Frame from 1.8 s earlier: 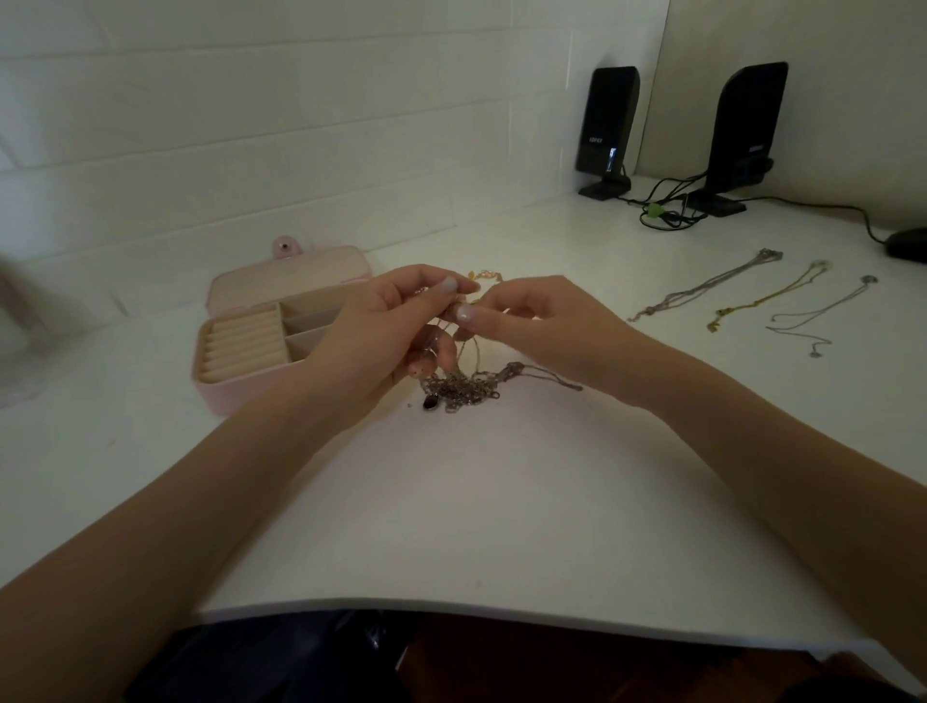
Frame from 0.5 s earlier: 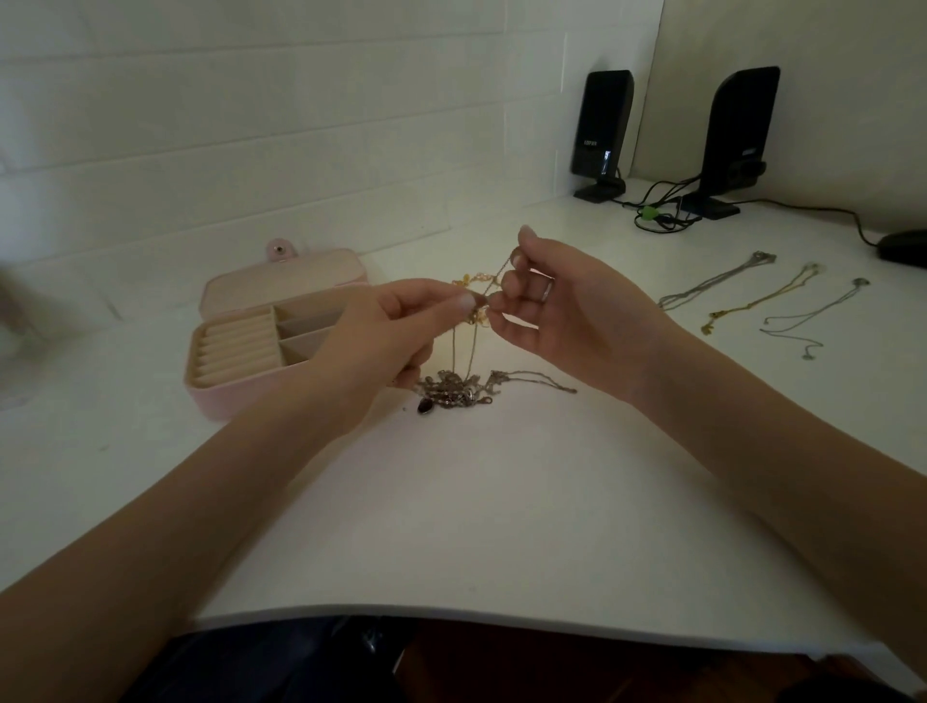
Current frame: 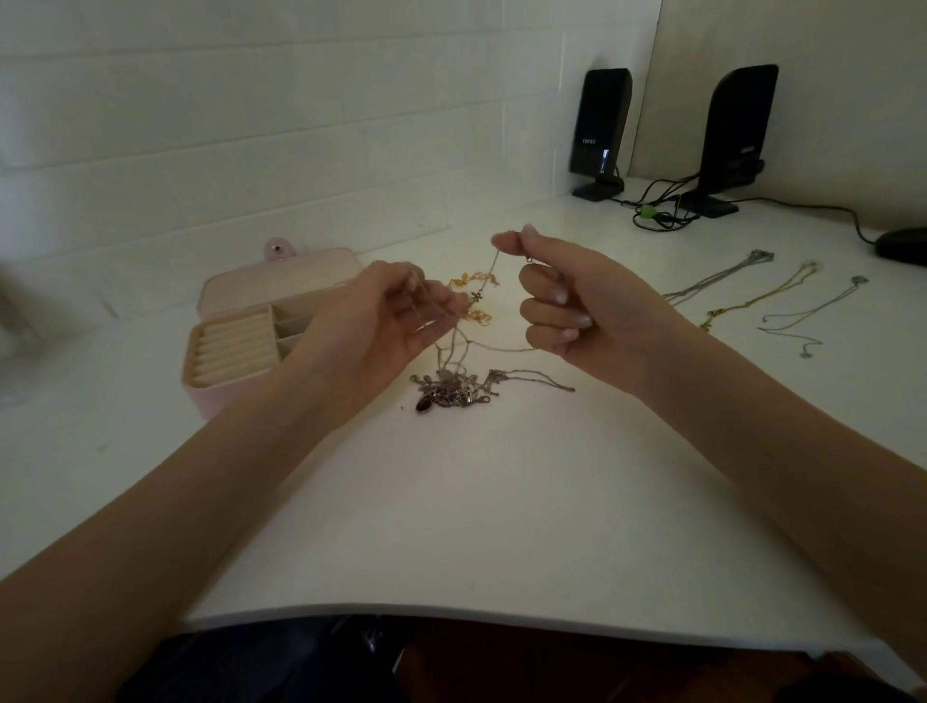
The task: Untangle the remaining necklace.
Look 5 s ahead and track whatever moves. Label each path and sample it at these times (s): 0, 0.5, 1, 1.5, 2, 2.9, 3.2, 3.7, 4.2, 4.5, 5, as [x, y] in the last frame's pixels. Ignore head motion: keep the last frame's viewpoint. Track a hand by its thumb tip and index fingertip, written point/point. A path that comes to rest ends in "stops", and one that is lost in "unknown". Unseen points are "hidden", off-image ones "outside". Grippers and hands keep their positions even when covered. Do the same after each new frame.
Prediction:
tangled bunch of silver necklaces: [453, 383] [447, 382] [447, 379] [442, 377] [439, 376] [441, 373] [439, 374] [439, 378] [437, 383] [433, 387] [420, 390]
left hand: [418, 272]/[414, 289] [433, 275]/[426, 311] [412, 268]/[419, 212] [453, 319]/[411, 191] [444, 323]/[409, 265] [425, 286]/[430, 299] [424, 279]/[427, 287] [420, 307]/[421, 303] [453, 301]/[449, 308] [456, 292]/[457, 315] [428, 263]/[438, 303]
right hand: [518, 232]/[491, 250] [538, 234]/[505, 225] [526, 295]/[512, 254] [529, 201]/[496, 163] [581, 166]/[549, 132] [594, 240]/[561, 197] [582, 271]/[552, 244] [582, 249]/[556, 235] [531, 317]/[524, 317] [441, 322]/[454, 345] [506, 249]/[530, 276]

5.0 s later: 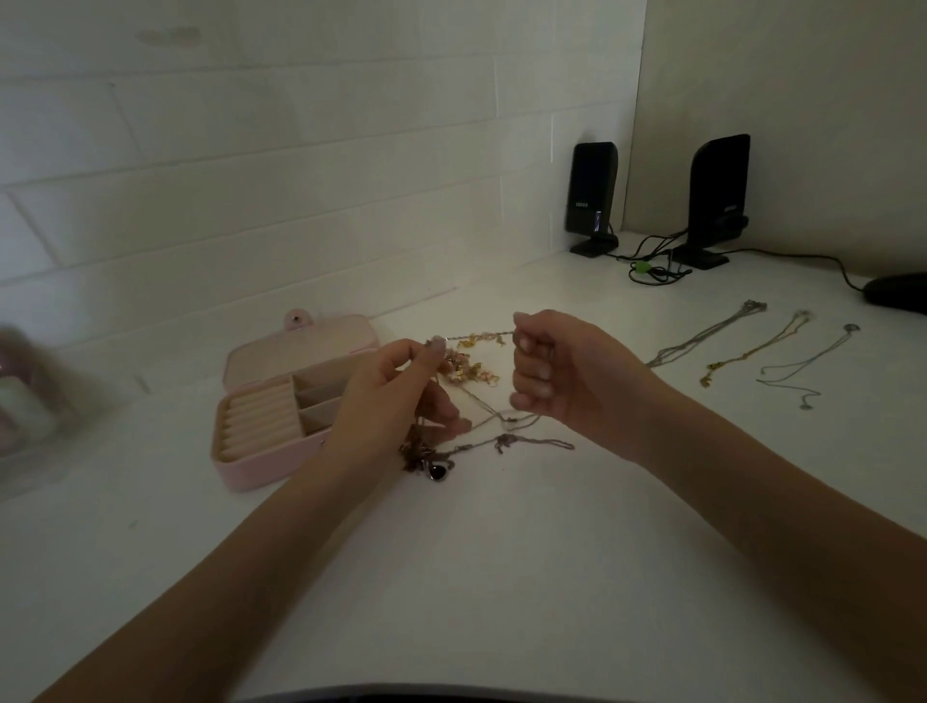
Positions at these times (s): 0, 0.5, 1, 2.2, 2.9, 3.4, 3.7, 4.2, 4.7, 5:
tangled bunch of silver necklaces: [435, 457] [437, 453] [442, 455] [445, 448] [467, 445] [468, 447] [470, 446] [457, 449] stops
left hand: [438, 336]/[449, 372] [442, 362]/[434, 356] [446, 353]/[455, 362] [451, 361]/[477, 325] [483, 374]/[492, 380] [490, 383]/[483, 391] [480, 380]/[475, 396] [430, 357]/[439, 380] [452, 358]/[488, 354] [454, 368]/[492, 356]
right hand: [510, 322]/[534, 348] [514, 317]/[472, 310] [540, 278]/[497, 273] [506, 358]/[503, 405] [482, 363]/[479, 367] [479, 385]/[490, 362] [482, 383]/[493, 360] [535, 357]/[515, 333] [466, 369]/[470, 379] [480, 356]/[488, 365]

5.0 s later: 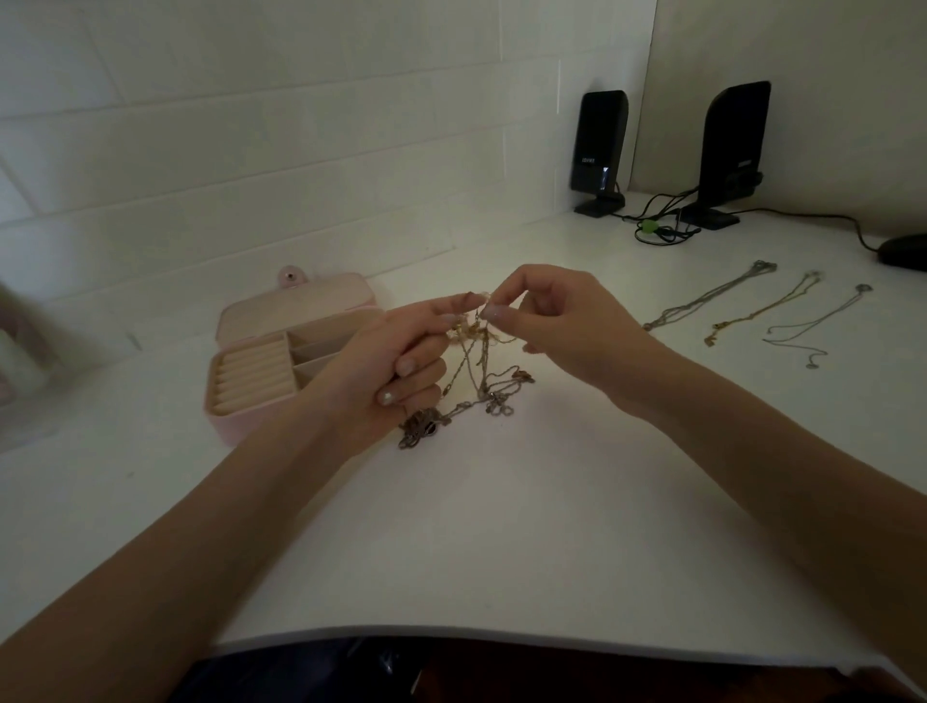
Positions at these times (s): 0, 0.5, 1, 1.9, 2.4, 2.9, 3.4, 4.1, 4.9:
left hand: [452, 322]/[491, 309] [439, 340]/[483, 338] [406, 320]/[403, 316] [512, 344]/[510, 340] [447, 308]/[460, 336] [414, 285]/[421, 293] [416, 265]/[417, 237] [399, 303]/[429, 295] [458, 180]/[484, 223]
right hand: [479, 310]/[487, 319] [554, 255]/[561, 262] [546, 250]/[519, 238] [498, 276]/[454, 260] [589, 251]/[593, 254] [498, 314]/[570, 309] [520, 272]/[546, 311] [545, 271]/[514, 262] [474, 390]/[469, 385]

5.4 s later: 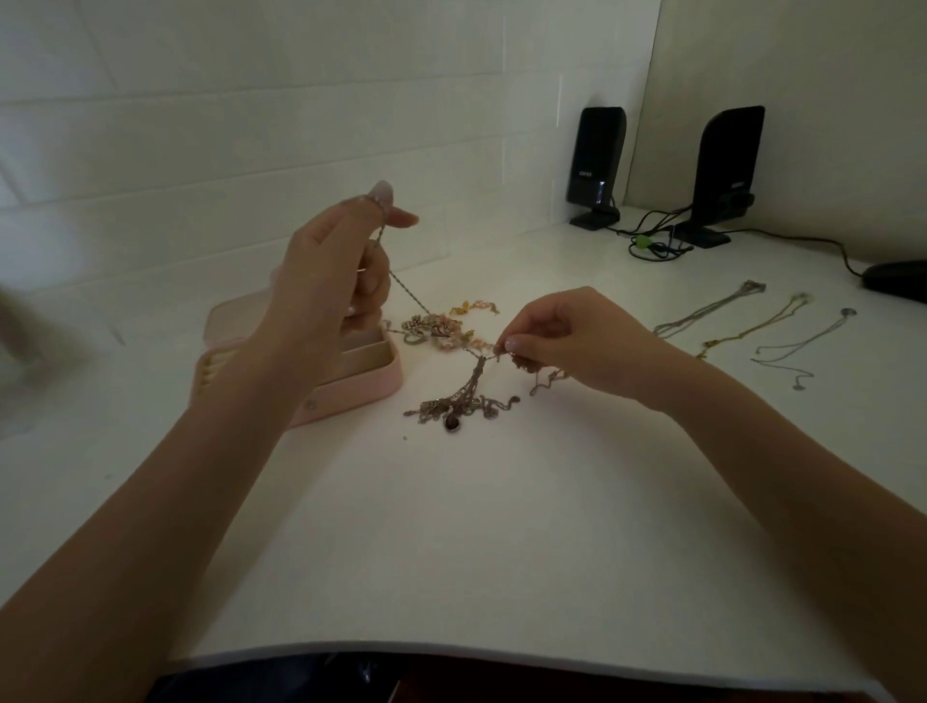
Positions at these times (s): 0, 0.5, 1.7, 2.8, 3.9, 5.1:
tangled bunch of silver necklaces: [461, 400] [461, 404] [519, 388] [443, 421] [505, 389] [470, 410]
left hand: [385, 184]/[412, 222] [500, 160]/[534, 210] [372, 361]/[360, 437] [329, 235]/[392, 242] [314, 334]/[361, 316] [338, 460]/[350, 395]
right hand: [503, 343]/[494, 350] [454, 369]/[440, 358] [526, 318]/[526, 337] [443, 429]/[461, 419] [529, 279]/[530, 269] [471, 391]/[465, 382]

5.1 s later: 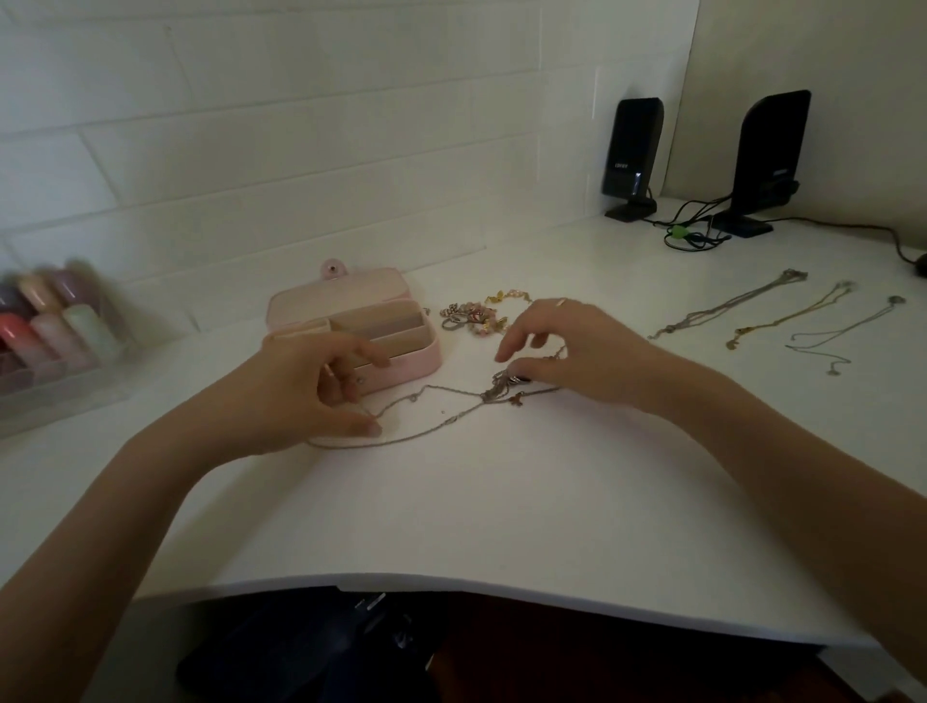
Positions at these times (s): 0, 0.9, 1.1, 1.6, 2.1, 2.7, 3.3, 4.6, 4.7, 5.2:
tangled bunch of silver necklaces: [503, 387] [550, 373] [554, 380] [550, 385] [558, 385] [562, 392] [501, 389] [545, 368] [545, 368] [551, 362]
left hand: [384, 428]/[395, 370] [487, 399]/[492, 384] [469, 388]/[486, 380] [446, 350]/[482, 326] [507, 385]/[489, 330] [460, 323]/[486, 351] [461, 324]/[485, 338] [458, 378]/[459, 384] [439, 365]/[444, 371] [365, 302]/[363, 295]
right hand: [503, 371]/[499, 362] [510, 306]/[517, 306] [513, 305]/[513, 299] [503, 313]/[502, 299] [515, 293]/[511, 273] [538, 267]/[536, 248] [480, 373]/[486, 362] [625, 225]/[609, 175] [637, 234]/[621, 185] [683, 257]/[660, 223]

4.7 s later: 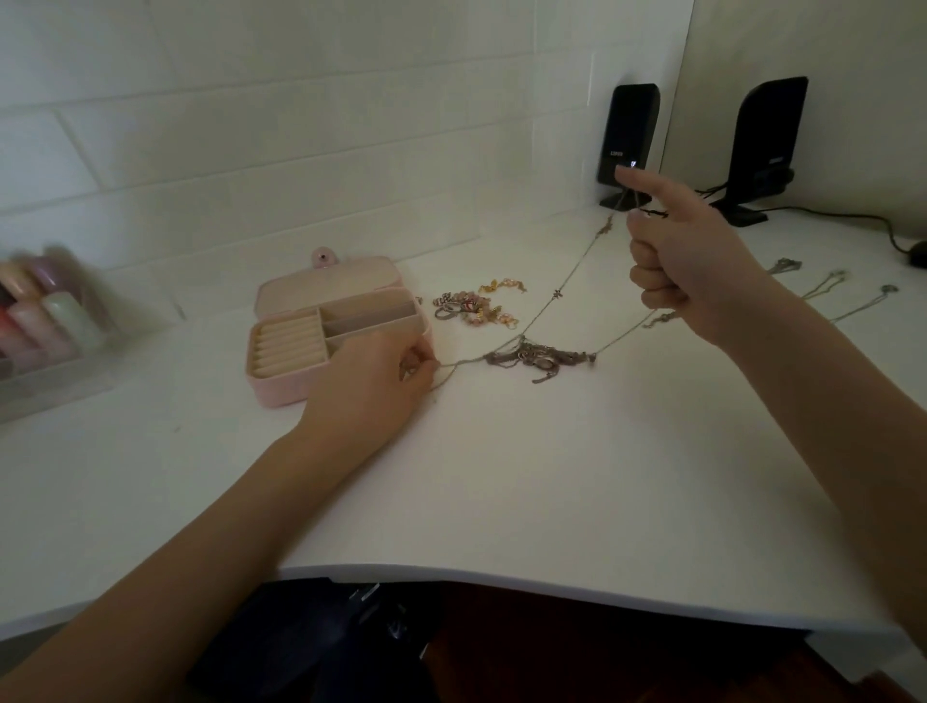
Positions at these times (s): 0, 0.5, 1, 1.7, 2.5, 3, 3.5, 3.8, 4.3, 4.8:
tangled bunch of silver necklaces: [539, 357] [545, 351] [541, 355] [519, 374] [540, 369] [529, 375] [499, 383] [470, 374] [484, 384] [500, 382]
left hand: [431, 354]/[436, 361] [354, 289]/[352, 282] [338, 278]/[341, 277] [391, 282]/[395, 285] [442, 288]/[466, 324] [480, 351]/[483, 342] [448, 305]/[469, 319] [441, 296]/[465, 306] [429, 298]/[453, 308] [429, 295]/[452, 309]
right hand: [632, 221]/[616, 170] [678, 244]/[655, 210] [664, 270]/[654, 251] [472, 316]/[471, 325] [516, 281]/[509, 296] [509, 267]/[500, 279] [476, 307]/[504, 320] [430, 388]/[456, 372] [473, 339]/[483, 346] [468, 339]/[475, 342]

